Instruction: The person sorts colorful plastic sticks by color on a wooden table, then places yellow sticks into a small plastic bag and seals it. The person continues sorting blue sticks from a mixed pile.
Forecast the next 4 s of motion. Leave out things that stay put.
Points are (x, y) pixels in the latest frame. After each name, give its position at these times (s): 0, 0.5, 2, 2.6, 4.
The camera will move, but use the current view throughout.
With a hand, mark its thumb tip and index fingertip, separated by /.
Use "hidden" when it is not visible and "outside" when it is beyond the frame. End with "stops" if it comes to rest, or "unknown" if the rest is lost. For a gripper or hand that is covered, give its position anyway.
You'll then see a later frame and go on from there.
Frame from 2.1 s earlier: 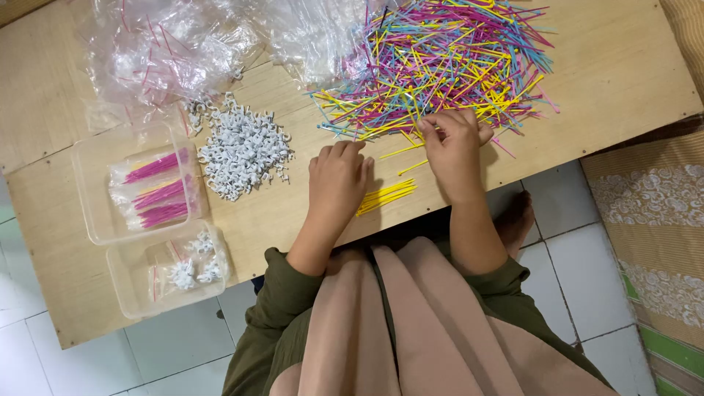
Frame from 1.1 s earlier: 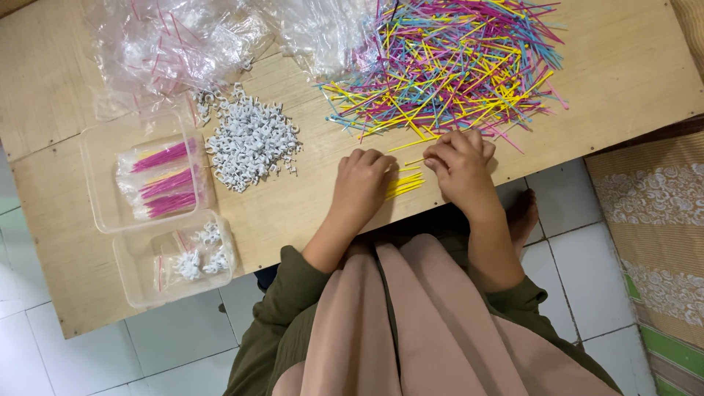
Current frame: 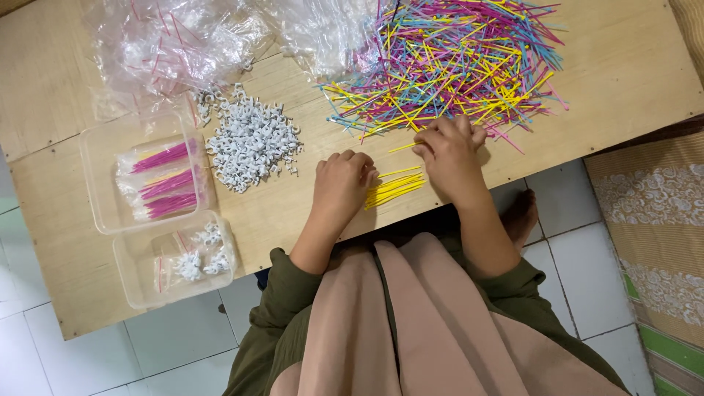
left hand: (373, 174)/(369, 167) (382, 160)/(378, 151) (378, 170)/(374, 165) (370, 181)/(370, 177) (368, 142)/(357, 134)
right hand: (411, 149)/(416, 143) (410, 134)/(412, 138) (407, 133)/(413, 131) (399, 174)/(399, 169) (381, 128)/(383, 129)

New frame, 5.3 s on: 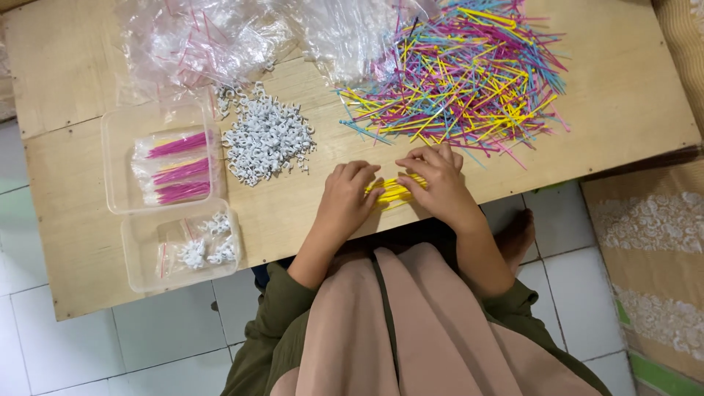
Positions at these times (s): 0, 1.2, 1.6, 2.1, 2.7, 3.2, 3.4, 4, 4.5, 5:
small clear plastic bag: hidden (349, 67) (358, 87) (353, 140) (345, 225) (337, 216) (335, 209) (337, 212) (337, 207) (346, 212)
bundle of yellow sticks: (394, 189) (399, 207) stops
left hand: (382, 192)/(379, 168) (355, 102)/(340, 76) (345, 98)/(341, 83) (339, 160)/(339, 163) (327, 231)/(336, 246) (339, 245)/(333, 248) (334, 244)/(333, 246) (340, 245)/(339, 249) (326, 243)/(327, 236) (333, 241)/(337, 235)
right hand: (399, 181)/(397, 166) (361, 88)/(362, 84) (371, 110)/(368, 106) (377, 163)/(372, 144) (368, 226)/(374, 181) (362, 236)/(366, 229) (351, 257)/(364, 226) (347, 253)/(359, 244) (374, 225)/(376, 227) (376, 233)/(376, 224)

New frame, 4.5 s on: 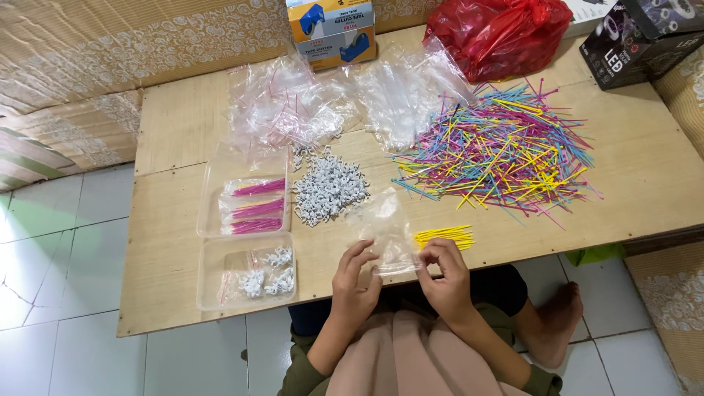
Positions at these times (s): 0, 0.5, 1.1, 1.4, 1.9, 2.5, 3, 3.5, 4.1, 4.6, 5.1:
small clear plastic bag: (387, 235) (390, 251) (394, 263) (382, 238) (382, 230) (382, 225) (371, 223) (372, 227) (379, 242) (382, 255) (377, 249)
left hand: (374, 268)/(378, 258) (376, 276)/(380, 271) (384, 305)/(367, 291) (375, 270)/(365, 276) (367, 260)/(363, 262) (374, 259)/(367, 248) (378, 256)/(371, 253) (384, 259)/(375, 257) (355, 248)/(355, 229) (355, 250)/(367, 243) (348, 249)/(362, 240)
right hand: (417, 256)/(420, 256) (415, 273)/(415, 264) (413, 298)/(421, 274) (405, 269)/(413, 263) (409, 257)/(414, 255) (412, 251)/(415, 246) (405, 251)/(394, 250) (398, 268)/(388, 245) (411, 273)/(395, 262) (407, 273)/(397, 265) (410, 280)/(396, 256)

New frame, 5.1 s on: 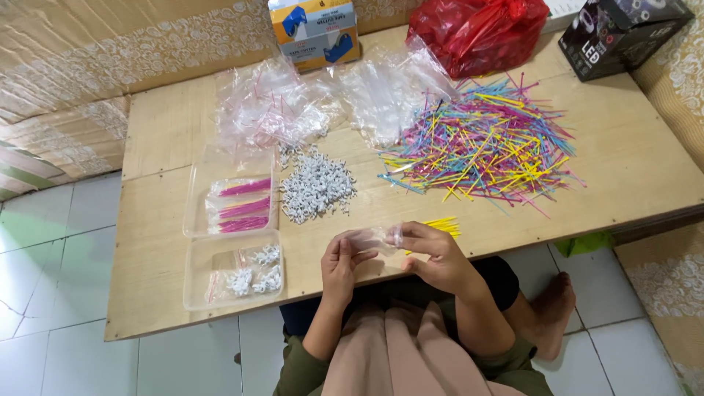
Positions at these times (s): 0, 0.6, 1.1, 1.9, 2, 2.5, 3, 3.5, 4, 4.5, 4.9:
small clear plastic bag: (370, 240) (347, 226) (348, 228) (363, 238) (358, 229) (365, 229) (362, 230) (334, 226) (349, 231) stops
yellow plastic stick: hidden hidden hidden (397, 230) (395, 223) (374, 239) (358, 234) (345, 230) (364, 230) stops
left hand: (342, 242)/(356, 233) (313, 233)/(322, 234) (318, 235)/(327, 234) (330, 233)/(345, 228) (328, 231)/(342, 228) (335, 233)/(347, 230) (332, 235)/(344, 238) (302, 236)/(317, 227) (321, 240)/(329, 235) stops
right hand: (400, 268)/(387, 245) (433, 238)/(432, 225) (432, 222)/(434, 224) (410, 216)/(407, 221) (413, 212)/(410, 215) (394, 229)/(380, 219) (386, 247)/(382, 232) (439, 231)/(437, 224) (436, 219)/(438, 220) (440, 217)/(441, 219) (439, 213)/(441, 215)

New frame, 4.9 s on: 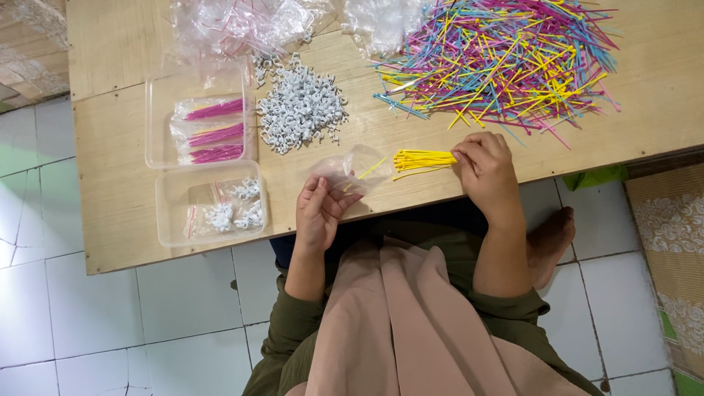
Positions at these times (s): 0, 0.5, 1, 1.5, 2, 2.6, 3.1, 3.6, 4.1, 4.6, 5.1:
small clear plastic bag: (351, 173) (360, 173) (350, 175) (349, 175) (348, 174) (351, 176) (344, 177) (355, 179) (349, 180) (331, 174) (336, 173)
left hand: (319, 182)/(329, 175) (329, 181)/(337, 177) (320, 184)/(327, 178) (317, 185)/(325, 180) (319, 183)/(326, 177) (320, 184)/(329, 177) (314, 188)/(321, 182) (326, 185)/(335, 179) (322, 187)/(332, 180) (303, 183)/(309, 178) (308, 182)/(315, 177)
right hand: (453, 152)/(454, 154) (442, 152)/(438, 154) (443, 163)/(446, 144) (451, 158)/(453, 160) (465, 144)/(463, 148) (437, 151)/(436, 142) (440, 168)/(442, 165) (438, 152)/(439, 151) (430, 154)/(427, 149) (445, 163)/(447, 160) (454, 158)/(454, 155)

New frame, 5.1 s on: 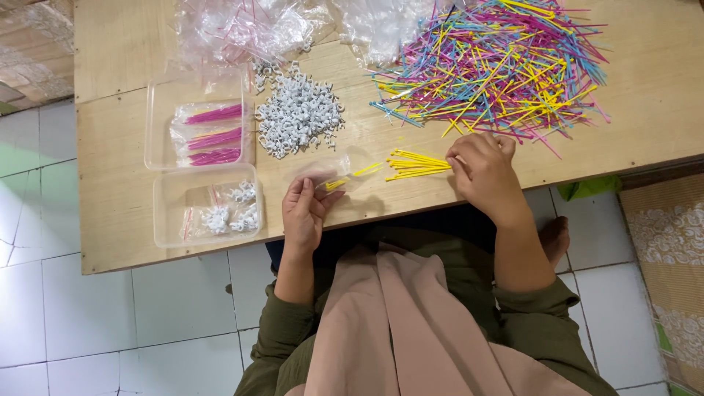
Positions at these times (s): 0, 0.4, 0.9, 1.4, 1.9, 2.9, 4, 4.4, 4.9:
small clear plastic bag: (333, 174) (351, 178) (336, 176) (338, 175) (358, 180) (340, 178) (347, 179) (347, 179) (361, 180)
left hand: (306, 182)/(313, 177) (326, 178)/(337, 174) (312, 181)/(320, 177) (314, 181)/(321, 176) (332, 183)/(344, 178) (312, 185)/(322, 180) (319, 185)/(328, 180) (318, 186)/(326, 181) (335, 184)/(346, 180)
right hand: (449, 161)/(449, 158) (416, 162)/(410, 168) (435, 176)/(438, 160) (445, 155)/(447, 156) (406, 168)/(406, 168) (438, 169)/(444, 167) (433, 168)/(440, 155) (439, 161)/(444, 161) (391, 168)/(397, 167)

